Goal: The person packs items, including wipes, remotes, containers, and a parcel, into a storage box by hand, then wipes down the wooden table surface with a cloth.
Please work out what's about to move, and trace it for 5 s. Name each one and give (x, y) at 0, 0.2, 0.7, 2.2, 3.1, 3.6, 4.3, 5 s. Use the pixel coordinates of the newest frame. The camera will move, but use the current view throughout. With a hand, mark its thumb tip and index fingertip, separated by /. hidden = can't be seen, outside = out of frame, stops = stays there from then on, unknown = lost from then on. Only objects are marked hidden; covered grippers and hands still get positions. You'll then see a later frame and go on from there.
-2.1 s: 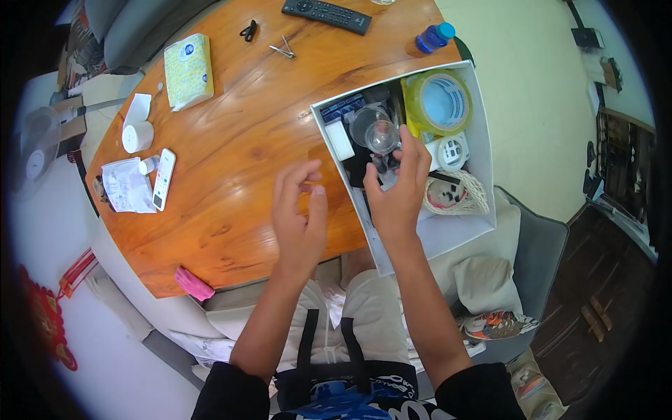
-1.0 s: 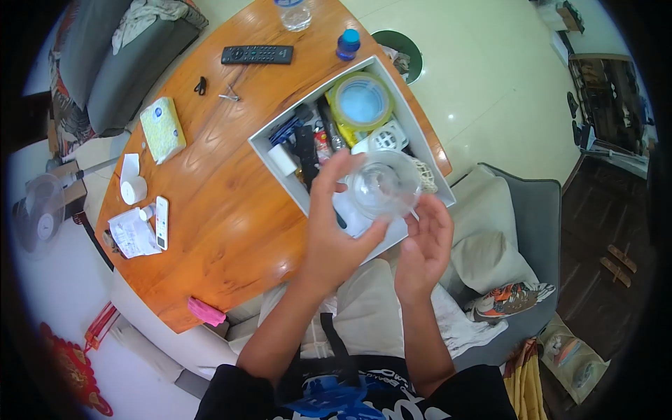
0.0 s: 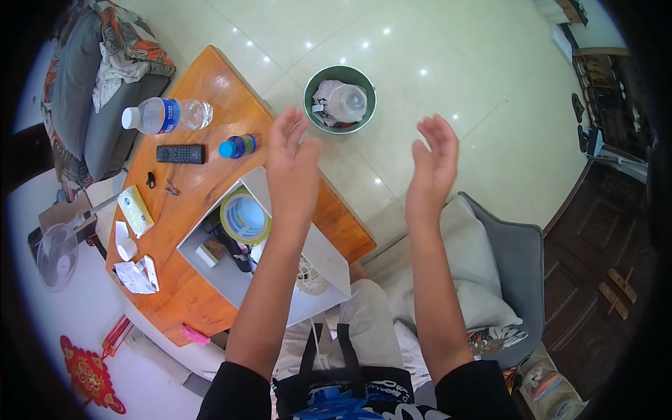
yellow-green tissue pack: (135, 210) (135, 210) (135, 210) (167, 256) (251, 250) (245, 279) (278, 288) (243, 297)
left hand: (314, 142)/(295, 111) (311, 173)/(295, 144) (238, 285)/(220, 264) (162, 273)/(163, 266) (240, 289)/(230, 273) (240, 315)/(222, 291) (254, 294)/(252, 276) (205, 302)/(194, 292)
right hand: (414, 142)/(435, 116) (407, 184)/(422, 159) (249, 300)/(241, 276) (172, 270)/(175, 255) (272, 284)/(269, 258) (269, 307)/(256, 286) (286, 309)/(274, 287) (224, 316)/(215, 310)

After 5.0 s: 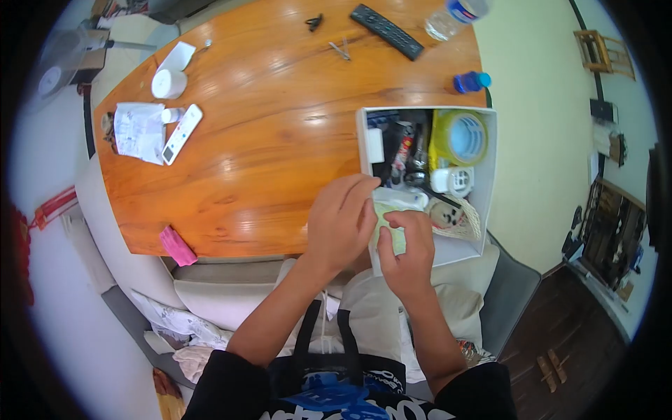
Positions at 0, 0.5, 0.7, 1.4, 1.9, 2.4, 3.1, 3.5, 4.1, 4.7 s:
white remote control: (182, 133) (182, 133) (182, 133) (187, 150) (244, 179) (410, 211) (478, 158) stops
left hand: (366, 203)/(373, 180) (214, 183)/(201, 165) (182, 173)/(166, 161) (181, 166)/(164, 153) (216, 178)/(198, 155) (396, 219)/(396, 188) (474, 183)/(471, 154) (477, 177)/(476, 150) (406, 100)/(405, 77) (390, 59)/(391, 56)
right hand: (384, 232)/(389, 219) (220, 173)/(222, 150) (195, 146)/(200, 122) (206, 151)/(191, 135) (253, 207)/(256, 171) (388, 246)/(418, 209) (472, 186)/(498, 165) (475, 190)/(496, 170) (415, 120)/(427, 87) (400, 71)/(411, 41)

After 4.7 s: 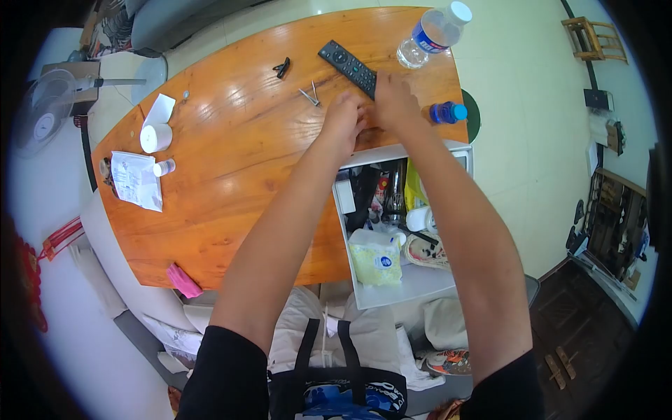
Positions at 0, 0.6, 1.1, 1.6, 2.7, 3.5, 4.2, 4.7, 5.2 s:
black remote control: (355, 70) (347, 93) (424, 205) (436, 198) stops
metal nail clipper: (311, 96) (311, 96) (311, 96) (311, 96) (311, 96) (311, 96) (287, 136) (278, 244) (357, 280)
left hand: (360, 100)/(361, 95) (361, 115)/(356, 84) (418, 229)/(408, 186) (428, 221)/(422, 185) (351, 262)/(353, 236) (260, 161)/(244, 132) (264, 167)/(259, 138) (273, 245)/(276, 223) (346, 291)/(348, 261)
right hand: (372, 109)/(382, 75) (358, 143)/(376, 113) (410, 253)/(444, 225) (424, 248)/(453, 222) (365, 272)/(377, 245) (274, 144)/(290, 115) (288, 146)/(288, 133) (276, 251)/(279, 236) (355, 284)/(364, 266)

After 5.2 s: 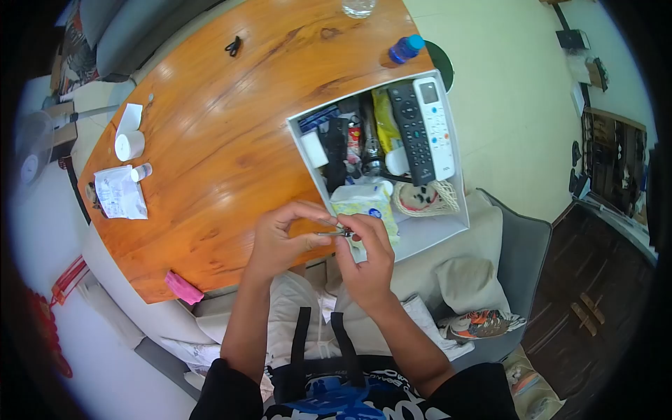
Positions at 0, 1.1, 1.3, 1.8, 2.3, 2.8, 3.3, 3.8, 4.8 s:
metal nail clipper: (338, 233) (358, 157) (355, 158) hidden hidden hidden hidden hidden hidden
small blue bottle: (405, 49) (405, 49) (405, 49) (405, 49) (410, 44) (433, 127) (363, 177) (349, 148) (329, 126)
left hand: (328, 248)/(325, 214) (366, 169)/(344, 144) (360, 182)/(344, 144) (391, 81)/(391, 53) (404, 52)/(411, 39) (403, 156)/(424, 118) (338, 200)/(344, 167) (324, 197)/(318, 160) (305, 177)/(293, 144)
right hand: (338, 240)/(342, 215) (354, 164)/(356, 146) (359, 180)/(362, 158) (426, 65)/(434, 48) (410, 51)/(414, 38) (429, 147)/(442, 111) (365, 194)/(372, 167) (348, 163)/(360, 139) (327, 137)/(341, 119)

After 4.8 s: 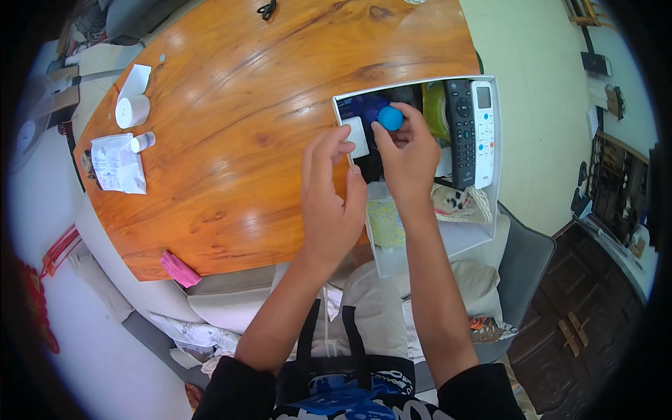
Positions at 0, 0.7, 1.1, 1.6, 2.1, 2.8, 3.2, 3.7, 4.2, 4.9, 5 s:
small white pill bottle: (143, 142) (143, 142) (143, 142) (143, 142) (156, 158) (356, 193) (411, 121) (416, 109) stops
left hand: (351, 170)/(344, 129) (321, 185)/(320, 156) (235, 202)/(217, 173) (155, 185)/(137, 168) (153, 166)/(153, 152) (324, 220)/(326, 204) (420, 167)/(404, 129) (417, 159)/(406, 121) (327, 187)/(333, 159) (198, 205)/(178, 184) (185, 205)/(166, 185)
right hand: (374, 126)/(391, 108) (359, 196)/(359, 176) (242, 203)/(239, 177) (154, 169)/(146, 144) (155, 167)/(150, 147) (358, 216)/(371, 184) (407, 139)/(426, 113) (409, 153)/(428, 122) (362, 187)/(368, 162) (198, 200)/(192, 180) (183, 196)/(177, 177)

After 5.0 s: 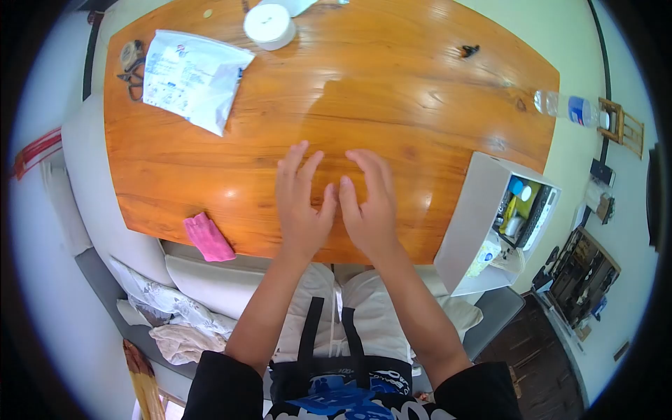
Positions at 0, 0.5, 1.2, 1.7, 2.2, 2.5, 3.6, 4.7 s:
white printed plastic parcel: (193, 79) (193, 79) (182, 89) (237, 134) (388, 182) (466, 228) (514, 238) (513, 238)
left hand: (325, 185)/(317, 153) (203, 131)/(175, 117) (179, 116)/(170, 114) (220, 167)/(218, 145) (353, 206)/(348, 177) (434, 251)/(429, 210) (487, 283)/(503, 253) (497, 251)/(519, 229)
right hand: (347, 179)/(353, 155) (204, 85)/(207, 56) (188, 77)/(204, 56) (254, 159)/(264, 126) (405, 226)/(413, 194) (469, 274)/(479, 242) (511, 263)/(529, 244) (478, 275)/(502, 252)

